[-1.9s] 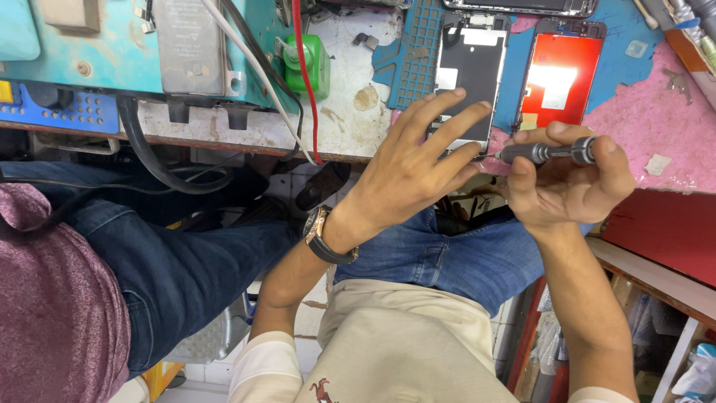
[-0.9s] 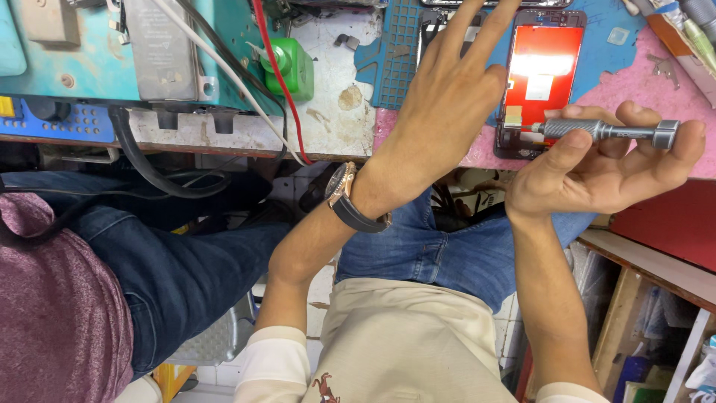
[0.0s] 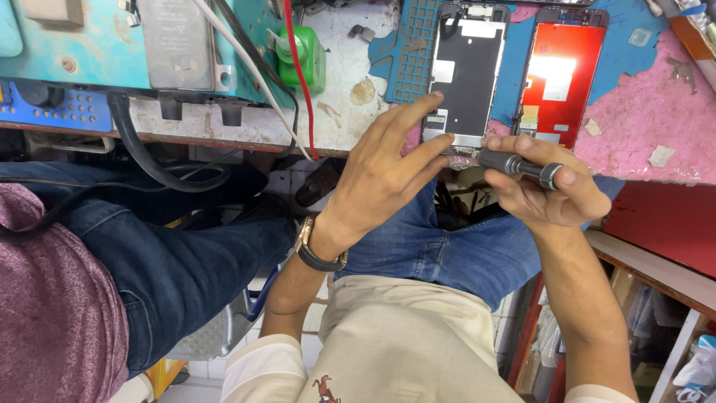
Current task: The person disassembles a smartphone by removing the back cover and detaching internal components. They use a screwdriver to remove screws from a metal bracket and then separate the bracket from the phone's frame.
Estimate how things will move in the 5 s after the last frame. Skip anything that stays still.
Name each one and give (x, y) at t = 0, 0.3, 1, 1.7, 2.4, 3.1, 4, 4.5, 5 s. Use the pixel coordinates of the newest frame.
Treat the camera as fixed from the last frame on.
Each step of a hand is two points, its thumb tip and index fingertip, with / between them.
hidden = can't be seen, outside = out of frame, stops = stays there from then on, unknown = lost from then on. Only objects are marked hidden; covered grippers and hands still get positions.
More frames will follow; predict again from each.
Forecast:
silver-grey tri-point screwdriver: (512, 165) (505, 166) (488, 170) (475, 168) (513, 147) (519, 144) (634, 124) (487, 161) (490, 155)
left hand: (444, 164)/(447, 137) (444, 164)/(447, 137) (445, 164)/(445, 140) (441, 165)/(442, 136) (454, 169)/(450, 142) (451, 165)/(445, 140) (508, 107)/(511, 84) (417, 165)/(419, 138) (412, 161)/(412, 138)
right hand: (496, 168)/(547, 159) (482, 169)/(534, 161) (453, 176)/(517, 179) (459, 187)/(499, 176) (497, 156)/(569, 130) (503, 150)/(579, 126) (618, 124)/outside (474, 169)/(531, 166) (480, 160)/(533, 157)

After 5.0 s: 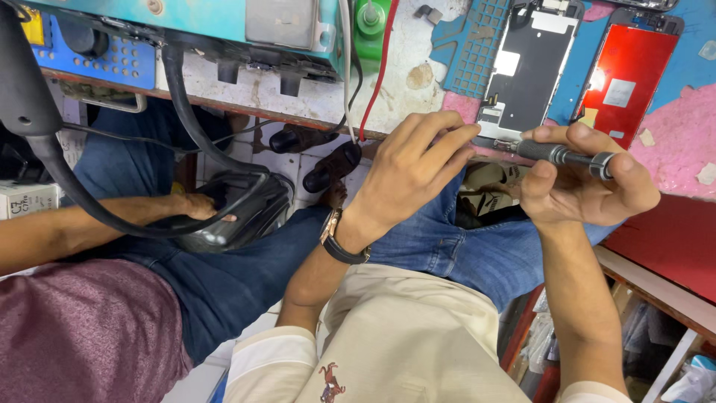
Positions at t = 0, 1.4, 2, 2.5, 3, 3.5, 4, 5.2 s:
silver-grey tri-point screwdriver: (558, 154) (534, 153) (598, 132) outside outside (606, 187) (594, 192) (609, 202)
left hand: (468, 151)/(476, 127) (465, 152)/(471, 127) (497, 158)/(505, 135) (563, 107)/(582, 92) (594, 85)/(598, 73) (524, 152)/(547, 128) (510, 157)/(527, 137) (510, 155)/(521, 141)
right hand: (542, 159)/(612, 161) (544, 171)/(583, 152) (590, 140)/(679, 122) outside outside (589, 196)/(674, 209) (582, 200)/(648, 224) (599, 204)/(664, 232)

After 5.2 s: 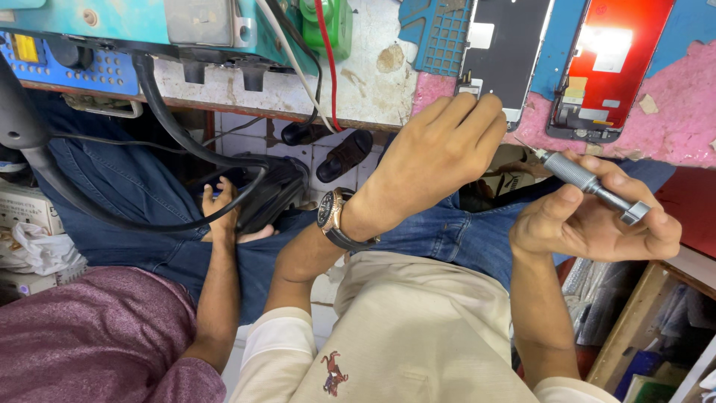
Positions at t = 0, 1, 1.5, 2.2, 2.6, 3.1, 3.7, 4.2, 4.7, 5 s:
silver-grey tri-point screwdriver: (586, 181) (616, 207) (569, 183) (561, 215) (561, 207) (549, 207) (553, 200) (543, 178) (538, 177) (537, 184)
right hand: (574, 183)/(646, 211) (604, 209)/(691, 228) (559, 193)/(606, 204) (555, 221)/(625, 236) (563, 205)/(634, 198) (550, 203)/(606, 174) (541, 197)/(564, 151) (515, 151)/(528, 141) (511, 154)/(525, 142) (513, 162)/(523, 149)

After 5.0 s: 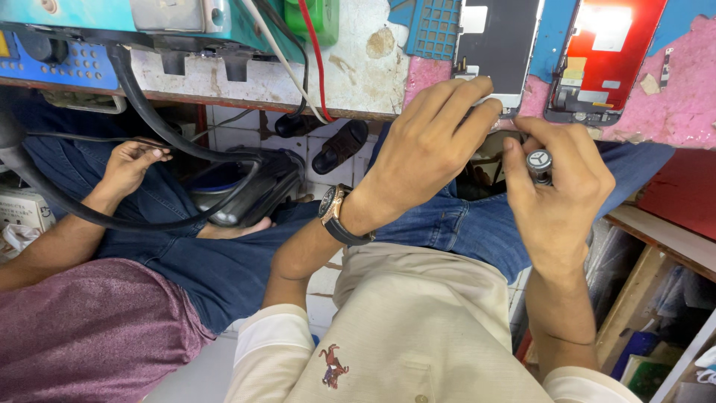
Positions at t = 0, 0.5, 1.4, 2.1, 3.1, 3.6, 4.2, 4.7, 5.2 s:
silver-grey tri-point screwdriver: (538, 165) (525, 165) (444, 173) (525, 220) (661, 124) hidden hidden hidden hidden
phone screen assembly with black backplate: (497, 40) (481, 68) (437, 67) (446, 29) (446, 42) stops
left hand: (479, 127)/(492, 100) (452, 158)/(470, 140) (387, 129)/(373, 103) (443, 95)/(466, 58) (478, 101)/(505, 65) (481, 97)/(506, 62) (483, 97)/(506, 61) (480, 97)/(507, 61) (516, 147)/(532, 82)
right hand: (513, 142)/(524, 127) (498, 149)/(489, 142) (426, 139)/(412, 132) (513, 232)/(574, 171) (601, 115)/(704, 98) (672, 91)/outside (671, 106)/outside (664, 123)/(715, 91) (630, 149)/(665, 118)

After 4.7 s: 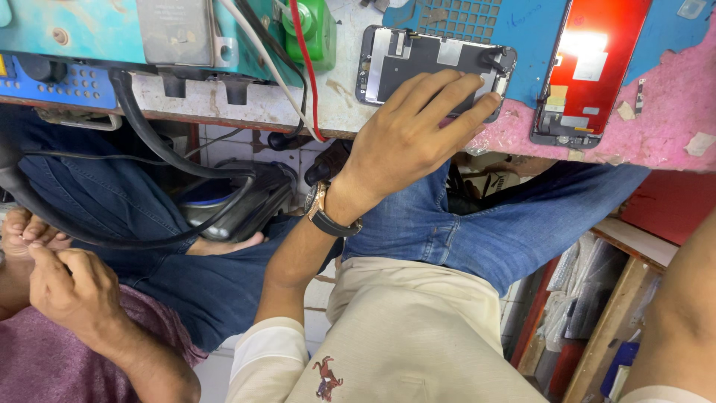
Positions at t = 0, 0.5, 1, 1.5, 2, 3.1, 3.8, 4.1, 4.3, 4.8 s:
silver-grey tri-point screwdriver: hidden hidden (565, 157) (627, 134) (688, 112) stops
dark grey cross-head screwdriver: hidden hidden hidden (464, 176) hidden (577, 72) (574, 74) (577, 61) (573, 62) (583, 59)
left hand: (469, 125)/(493, 95) (503, 174)/(516, 118) (539, 143)/(537, 108) (492, 129)/(487, 93) (513, 148)/(544, 103) (487, 124)/(503, 98) (488, 124)/(502, 99) (489, 120)/(501, 96) stops
right hand: (635, 150)/(677, 124) (606, 174)/(635, 147) (511, 187)/(533, 159) (673, 109)/(671, 90) (478, 180)/(526, 141) (532, 88)/(645, 48) (527, 80)/(617, 60) (563, 78)/(626, 40) (594, 78)/(624, 35) (564, 72)/(646, 32)

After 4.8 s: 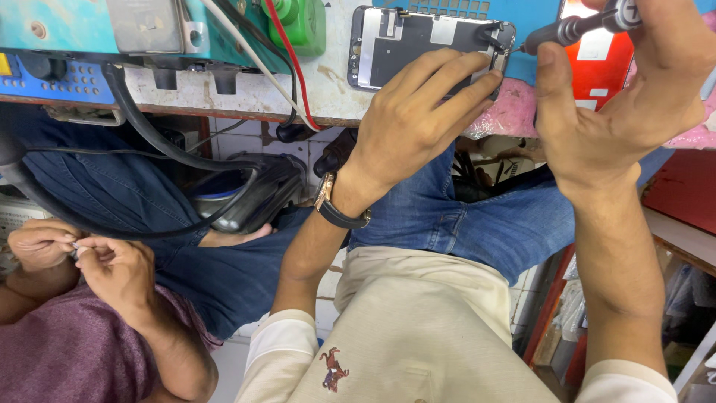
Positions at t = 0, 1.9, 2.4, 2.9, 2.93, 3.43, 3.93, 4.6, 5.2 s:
dark grey cross-head screwdriver: (576, 28) (601, 41) (571, 37) (564, 40) (563, 40) (549, 48) (532, 34) (545, 39) (541, 34)
right hand: (558, 45)/outside (580, 57)/(673, 8) (545, 53)/(640, 1) (541, 56)/(625, 4) (542, 56)/(628, 4) (521, 63)/(596, 19) (520, 57)/outside (567, 58)/(591, 4) (564, 63)/(589, 2)

